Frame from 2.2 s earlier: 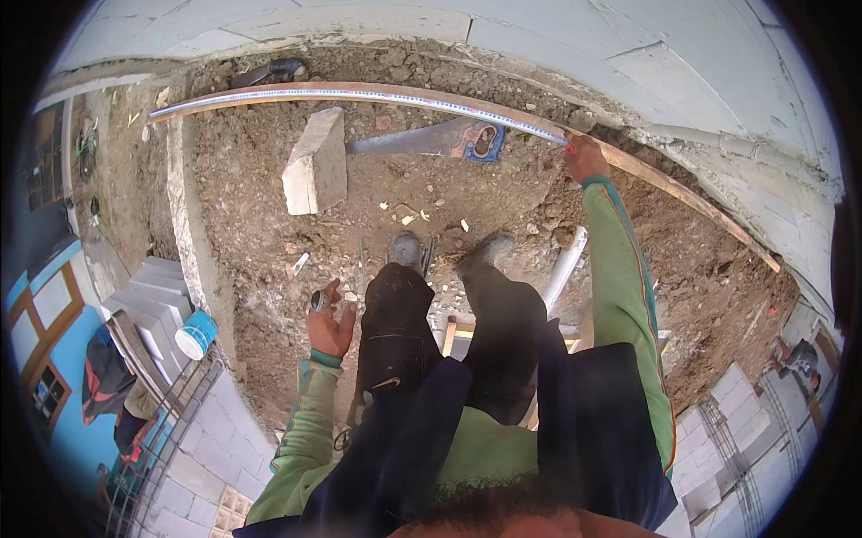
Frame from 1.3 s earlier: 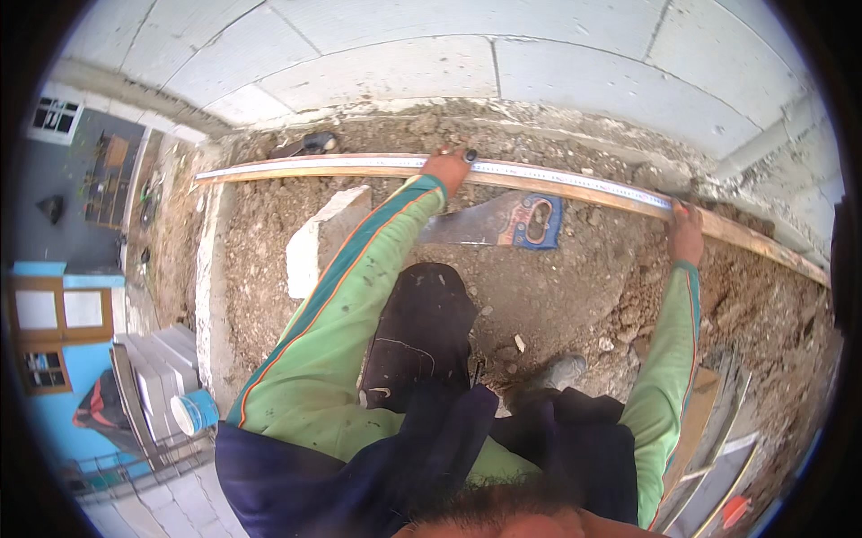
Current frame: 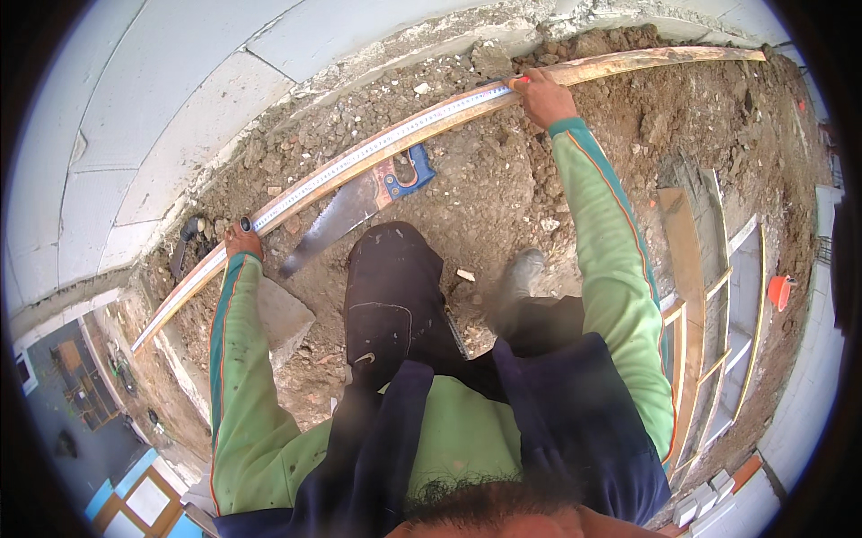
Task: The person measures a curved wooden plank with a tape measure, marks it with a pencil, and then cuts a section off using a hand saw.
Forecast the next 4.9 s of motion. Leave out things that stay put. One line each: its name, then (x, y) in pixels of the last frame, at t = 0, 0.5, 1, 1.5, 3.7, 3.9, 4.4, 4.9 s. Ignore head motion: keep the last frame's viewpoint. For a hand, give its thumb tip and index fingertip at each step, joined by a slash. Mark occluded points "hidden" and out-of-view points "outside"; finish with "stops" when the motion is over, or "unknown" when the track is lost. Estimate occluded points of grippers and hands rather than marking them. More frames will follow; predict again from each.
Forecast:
long wooden plank: (418, 130) (422, 122) (459, 115) (474, 99) (446, 109) (437, 107) stops
red tape measure: (521, 81) (530, 71) (535, 79) (534, 82) (516, 75) (509, 72) (528, 76) (505, 159)
left hand: (249, 233)/(242, 222) (242, 250)/(222, 235) (478, 122)/(449, 83) (504, 102)/(482, 87) (490, 87)/(471, 85) (484, 91)/(474, 93) (442, 115)/(425, 107) (195, 270)/(190, 269)
right hand: (528, 93)/(511, 80) (539, 86)/(525, 76) (537, 89)/(528, 79) (537, 92)/(528, 80) (532, 89)/(528, 82) (528, 83)/(524, 79) (536, 89)/(528, 76) (524, 170)/(514, 147)

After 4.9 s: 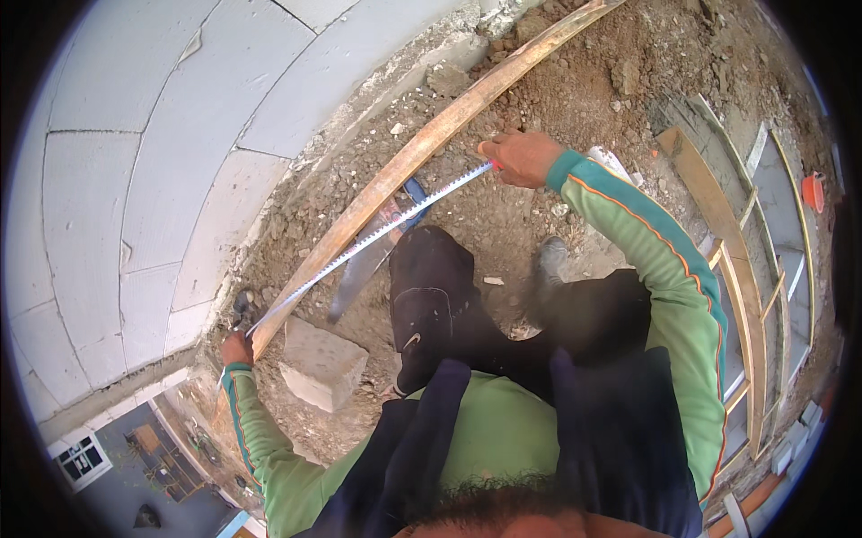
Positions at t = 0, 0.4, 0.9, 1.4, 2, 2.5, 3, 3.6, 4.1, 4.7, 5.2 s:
long wooden plank: (424, 144) (424, 144) (424, 144) (424, 144) (424, 144) (467, 114) (421, 141) (357, 211) (317, 172) (334, 192) (351, 212)
red tape measure: (496, 164) (479, 198) (468, 197) (413, 238) (343, 216) (296, 203) stops
white concrete block piece: (323, 363) (323, 363) (323, 363) (323, 363) (323, 363) (323, 363) (323, 363) (314, 381) (307, 358) (287, 302) (289, 291)
hand saw with blue handle: (377, 239) (377, 239) (377, 239) (377, 239) (377, 239) (377, 239) (377, 239) (377, 239) (377, 239) (377, 239) (407, 221)
left hand: (255, 334)/(250, 334) (186, 365)/(181, 346) (207, 335)/(209, 317) (417, 274)/(395, 219) (318, 207)/(311, 182) (448, 145)/(460, 107) (383, 196)/(398, 151) (289, 322)/(279, 289) (258, 326)/(233, 296) (274, 330)/(256, 299) (286, 323)/(275, 297)
right hand: (504, 170)/(489, 152) (477, 220)/(456, 181) (471, 221)/(454, 173) (423, 255)/(397, 203) (418, 263)/(406, 238) (445, 266)/(434, 245) (454, 261)/(450, 252) (354, 384)/(315, 369) (344, 386)/(311, 352) (285, 320)/(283, 273) (409, 207)/(408, 195)

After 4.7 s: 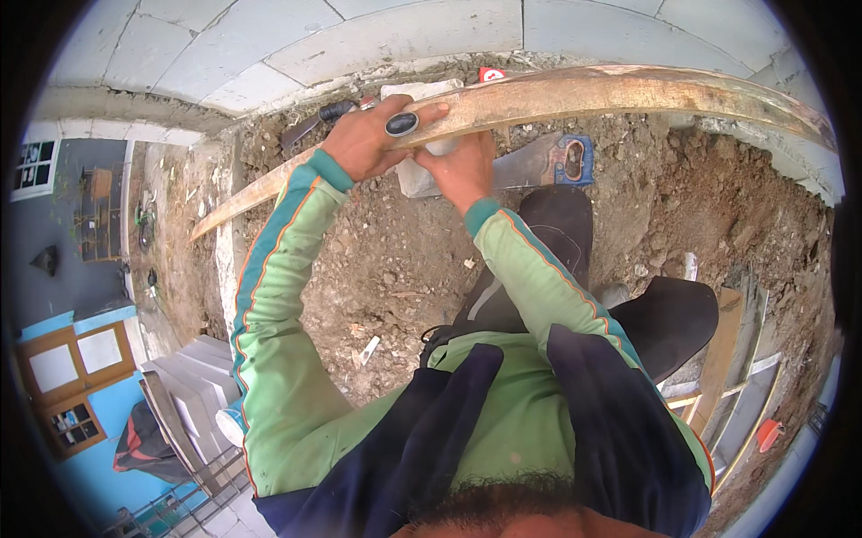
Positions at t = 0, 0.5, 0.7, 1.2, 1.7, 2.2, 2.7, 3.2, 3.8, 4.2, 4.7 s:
long wooden plank: (512, 101) (496, 119) (480, 127) (495, 118) (483, 136) (496, 116) (492, 111) (490, 111) (489, 112) (486, 112) (482, 114)
hand saw with blue handle: (532, 164) (521, 169) (519, 173) (592, 169) (640, 218) (655, 243) (601, 276) (479, 214) (464, 208) (466, 185) (465, 194)
left hand: (404, 153)/(439, 109) (399, 159)/(428, 126) (401, 162)/(430, 131) (426, 152)/(451, 120) (422, 167)/(446, 136) (430, 150)/(451, 121) (438, 145)/(459, 116) (465, 102)/(440, 111) (463, 107)/(434, 118) stops
right hand: (413, 154)/(449, 116) (562, 167)/(566, 159) (583, 178)/(577, 169) (657, 171)/(654, 160) (657, 263)/(659, 259) (669, 318)/(665, 311) (557, 384)/(591, 379) (471, 295)/(494, 293) (458, 289)/(478, 285) (465, 279)/(482, 280) (461, 279)/(476, 279)

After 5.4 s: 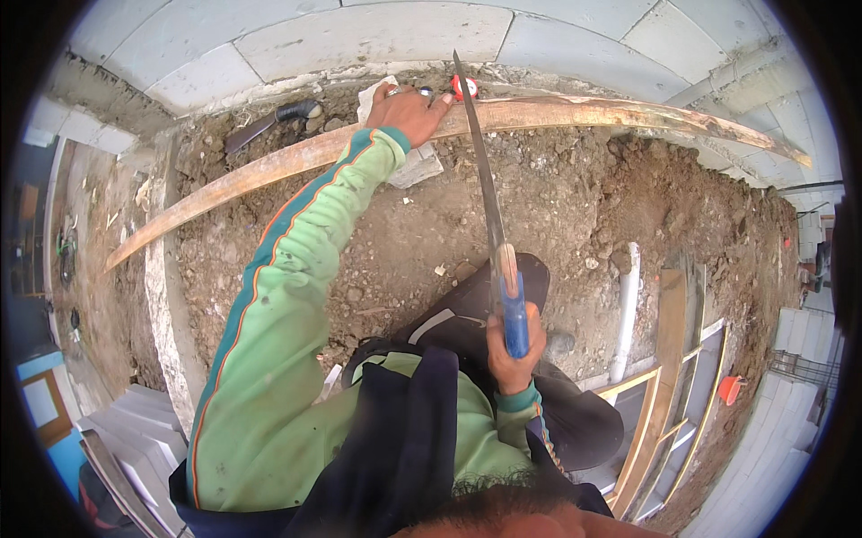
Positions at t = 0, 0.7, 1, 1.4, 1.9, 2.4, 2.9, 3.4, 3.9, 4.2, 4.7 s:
long wooden plank: (474, 116) (479, 111) (500, 115) (490, 115) (467, 113) (448, 106) (445, 130) (464, 174) (482, 191) (480, 193) (474, 186)
white concrete block piece: (409, 148) (409, 148) (409, 148) (409, 148) (409, 148) (384, 120) (354, 141) (402, 209) stops
hand saw with blue handle: (497, 229) (486, 254) (486, 168) (502, 165) (492, 162) (483, 160) (494, 199) (507, 229) (536, 218) (562, 285) (527, 212)
left hand: (453, 103)/(421, 122) (438, 98)/(418, 113) (437, 99)/(417, 114) (450, 96)/(426, 110) (434, 173)/(429, 104) (424, 142)/(354, 150) (416, 182)/(364, 176) (407, 148)/(377, 130) (429, 167)/(412, 144) (424, 169)/(404, 144) (433, 160)/(416, 161)
right hand: (492, 317)/(505, 315) (485, 322)/(497, 315) (476, 262)/(492, 255) (484, 266)/(498, 252) (487, 242)/(500, 233) (475, 237)/(491, 224) (480, 286)/(494, 268) (500, 325)/(518, 303) (542, 302)/(560, 299) (571, 376)/(589, 362) (532, 299)/(546, 287)

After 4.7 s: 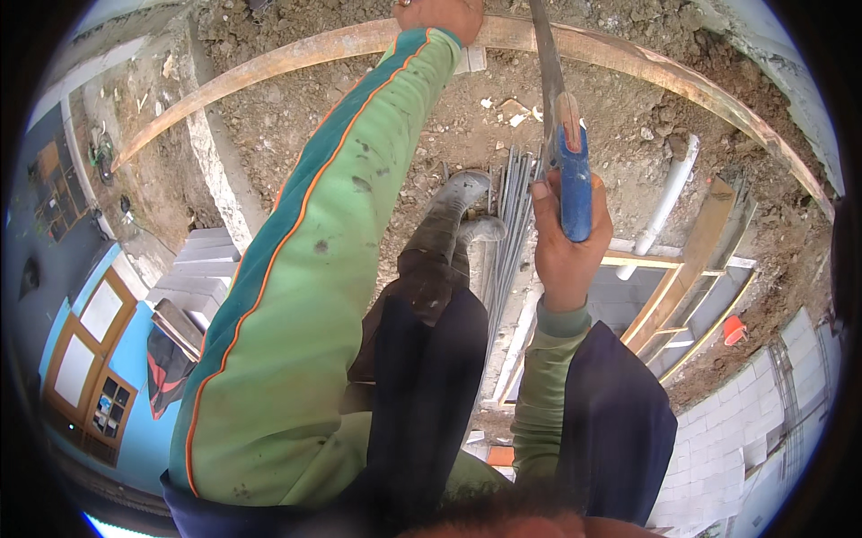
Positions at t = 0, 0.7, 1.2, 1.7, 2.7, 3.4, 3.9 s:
long wooden plank: (525, 36) (537, 54) stops
hand saw with blue handle: (559, 101) (558, 166) (575, 184) (592, 221) (564, 83) (585, 193) (585, 201)
left hand: (479, 7)/(462, 2) (483, 23)/(460, 7) (483, 29)/(462, 8) (477, 29)/(460, 3) stops
right hand: (542, 186)/(560, 177) (540, 273)/(562, 269) (564, 283)/(590, 277) (586, 308)/(629, 254) (577, 193)/(612, 146) (585, 280)/(620, 227) (581, 272)/(615, 223)

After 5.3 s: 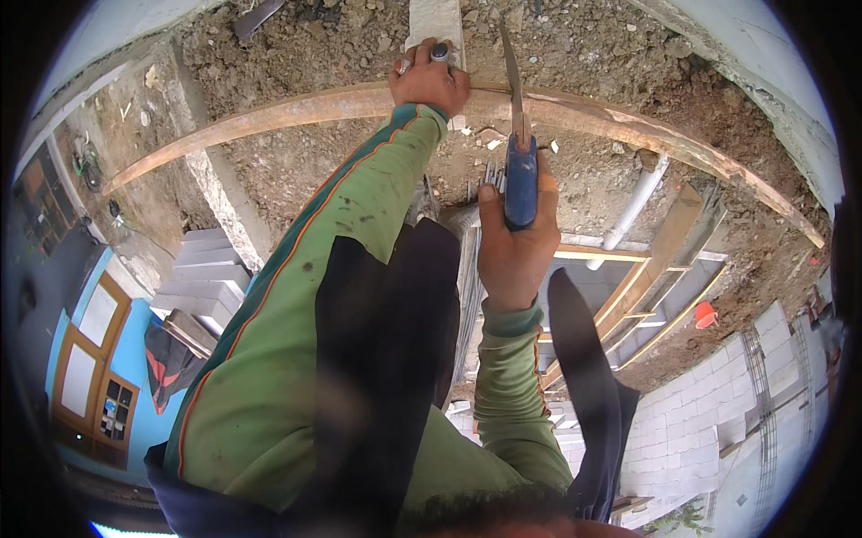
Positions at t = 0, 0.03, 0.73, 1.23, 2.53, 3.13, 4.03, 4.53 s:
hand saw with blue handle: (519, 118) (519, 122) (523, 198) (520, 104) (519, 114) (531, 268) (524, 142) (529, 98)
left hand: (449, 71)/(443, 45) (449, 72)/(442, 46) (444, 73)/(438, 46) (453, 75)/(443, 49) (457, 97)/(448, 71) (448, 73)/(440, 48) (450, 77)/(443, 49) (453, 63)/(448, 42)
right hand: (504, 217)/(538, 184) (506, 204)/(538, 172) (521, 284)/(552, 251) (506, 164)/(541, 135) (517, 193)/(542, 164) (523, 355)/(554, 324) (528, 221)/(549, 191) (518, 148)/(542, 118)

